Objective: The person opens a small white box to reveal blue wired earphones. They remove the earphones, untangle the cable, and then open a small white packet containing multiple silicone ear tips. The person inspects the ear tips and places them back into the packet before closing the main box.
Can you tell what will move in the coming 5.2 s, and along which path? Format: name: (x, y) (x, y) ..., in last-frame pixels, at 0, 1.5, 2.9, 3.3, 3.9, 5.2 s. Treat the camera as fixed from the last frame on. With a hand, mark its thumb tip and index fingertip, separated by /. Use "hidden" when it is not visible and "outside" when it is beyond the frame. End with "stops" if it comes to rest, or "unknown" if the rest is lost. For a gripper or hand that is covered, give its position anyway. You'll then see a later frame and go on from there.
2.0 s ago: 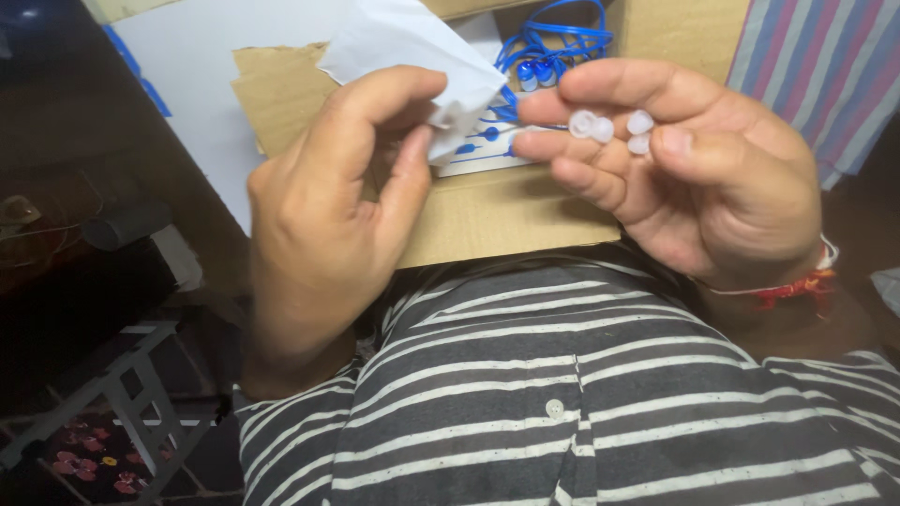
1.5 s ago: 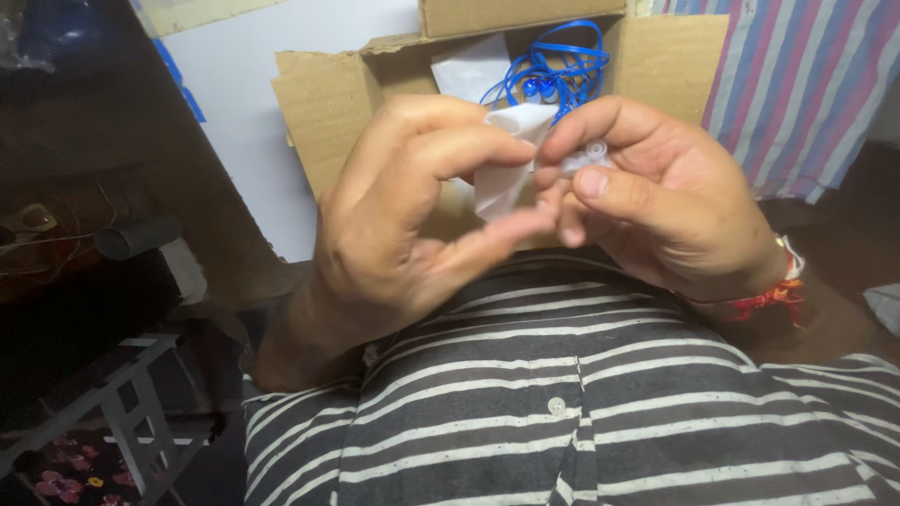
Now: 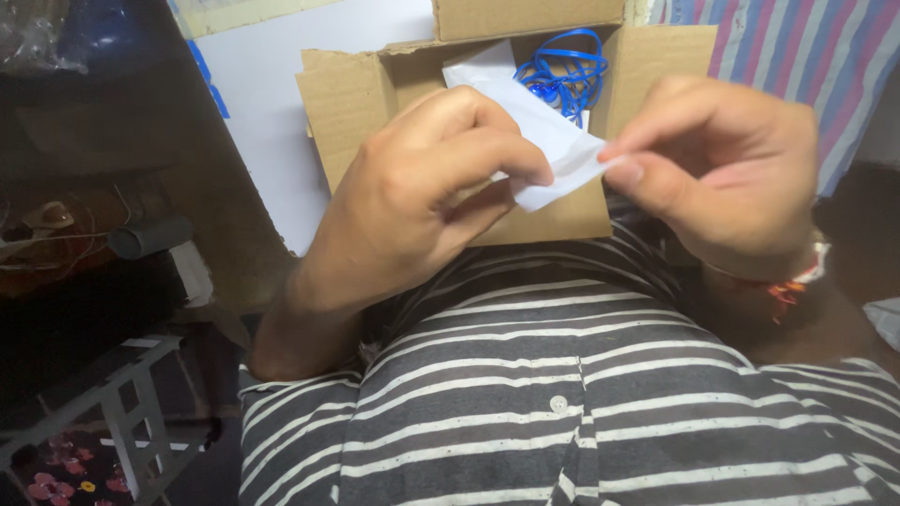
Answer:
small white packet: (534, 134) (518, 104) (587, 90) (593, 77) (592, 80) (519, 119)
white silicone ear tips: hidden hidden (716, 214) (715, 220) (715, 221) (651, 167)
left hand: (519, 194)/(532, 169) (556, 211)/(523, 124) (599, 191)/(649, 127) (582, 172)/(630, 118) (612, 168)/(635, 124) (611, 188)/(637, 123)
right hand: (617, 163)/(619, 152) (558, 156)/(577, 148) (761, 209)/(673, 177) (762, 208)/(669, 185) (759, 207)/(667, 188) (696, 136)/(616, 144)

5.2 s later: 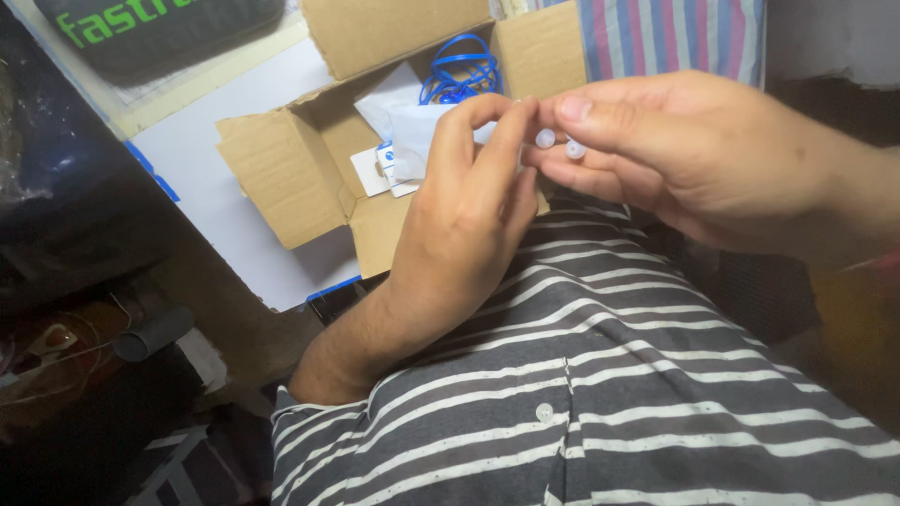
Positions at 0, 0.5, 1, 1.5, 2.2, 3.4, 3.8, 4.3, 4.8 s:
small white packet: (419, 138) (397, 132) (404, 139) (408, 126) (476, 133) (486, 107) (480, 145) (499, 157) (479, 130)
white silicone ear tips: (560, 143) (513, 137) (517, 128) hidden hidden hidden hidden hidden hidden
left hand: (530, 174)/(526, 109) (515, 164)/(507, 96) (514, 170)/(506, 97) (501, 165)/(502, 94) (475, 177)/(513, 129) (466, 141)/(402, 11) (428, 119)/(430, 104) (433, 151)/(440, 121) (442, 140)/(439, 114)
right hand: (585, 104)/(526, 130) (541, 86)/(496, 132) (566, 81)/(509, 109) (567, 108)/(508, 102) (515, 130)/(510, 102) (491, 103)/(484, 63) (505, 101)/(490, 78) (536, 81)/(517, 81) (503, 105)/(511, 62)

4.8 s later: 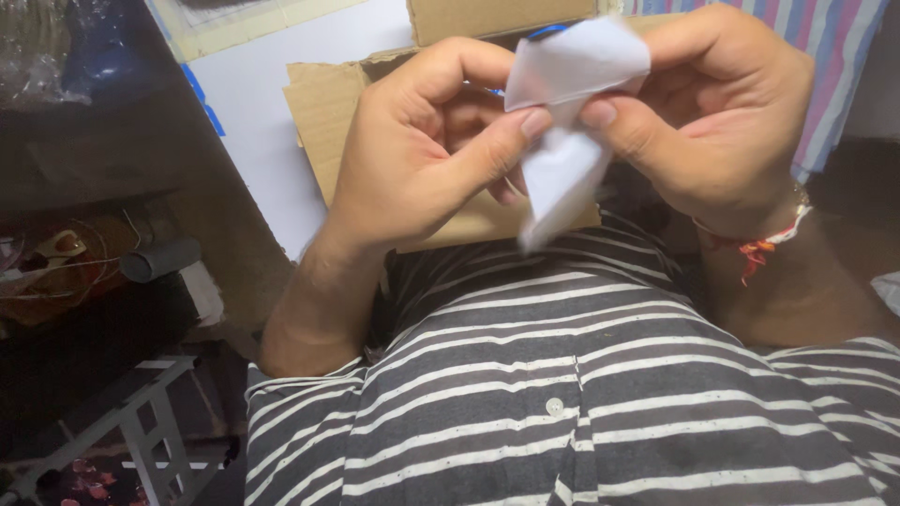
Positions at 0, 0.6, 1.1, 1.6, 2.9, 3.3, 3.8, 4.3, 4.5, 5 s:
small white packet: (568, 124) (581, 130) (577, 121) (561, 115) (555, 139) (552, 152) (481, 126) (413, 106) (397, 111) (412, 124)
blue wired earphones: (546, 32) (546, 32) (546, 32) (546, 32) (546, 32) (546, 32) (546, 32) (546, 32) (546, 32) (530, 84)
left hand: (528, 125)/(531, 99) (517, 129)/(525, 101) (499, 127)/(523, 108) (522, 115)/(509, 69) (509, 132)/(523, 104) (490, 180)/(518, 159) (378, 184)/(388, 154) (349, 161)/(317, 131) (352, 168)/(319, 123) (334, 165)/(305, 133)
right hand: (600, 104)/(620, 62) (637, 91)/(646, 75) (661, 92)/(647, 83) (598, 104)/(643, 51) (593, 116)/(597, 96) (604, 141)/(577, 142) (525, 142)/(497, 100) (436, 164)/(418, 99) (419, 174)/(388, 96) (570, 92)/(582, 58)

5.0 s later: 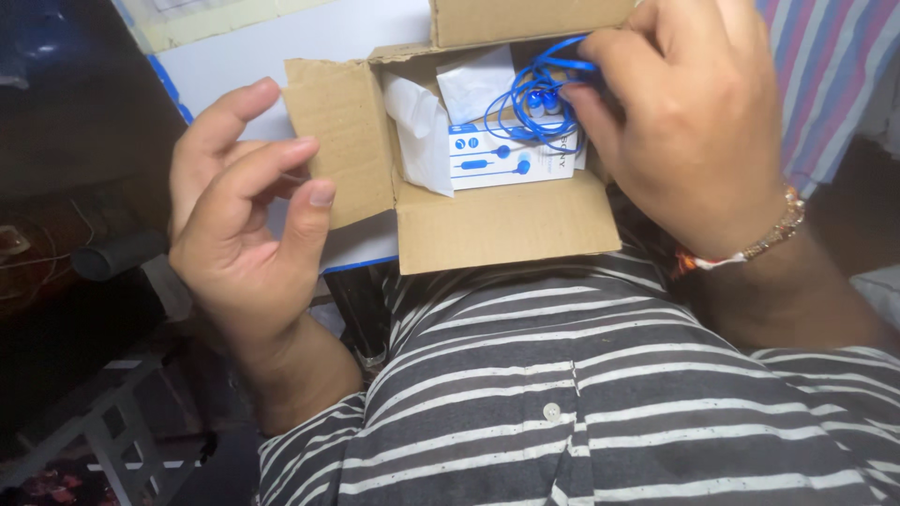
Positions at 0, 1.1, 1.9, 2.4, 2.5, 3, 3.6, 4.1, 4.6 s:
brown cardboard box: (495, 134) (505, 131) (494, 126) (492, 124) (491, 121) (485, 119) (361, 92) (313, 129) (301, 125)
left hand: (335, 178)/(304, 143) (440, 218)/(455, 185) (466, 250)/(444, 198) (440, 164)/(389, 132) (441, 165)/(388, 130) (457, 186)/(423, 111) (376, 191)/(356, 115) (369, 231)/(294, 157) (332, 216)/(282, 154)
right hand: (583, 103)/(599, 70) (725, 42)/(725, 20) (600, 131)/(625, 56) (646, 88)/(586, 21) (606, 151)/(571, 60) (555, 196)/(511, 109) (495, 184)/(457, 50) (528, 228)/(511, 158) (542, 204)/(535, 169)

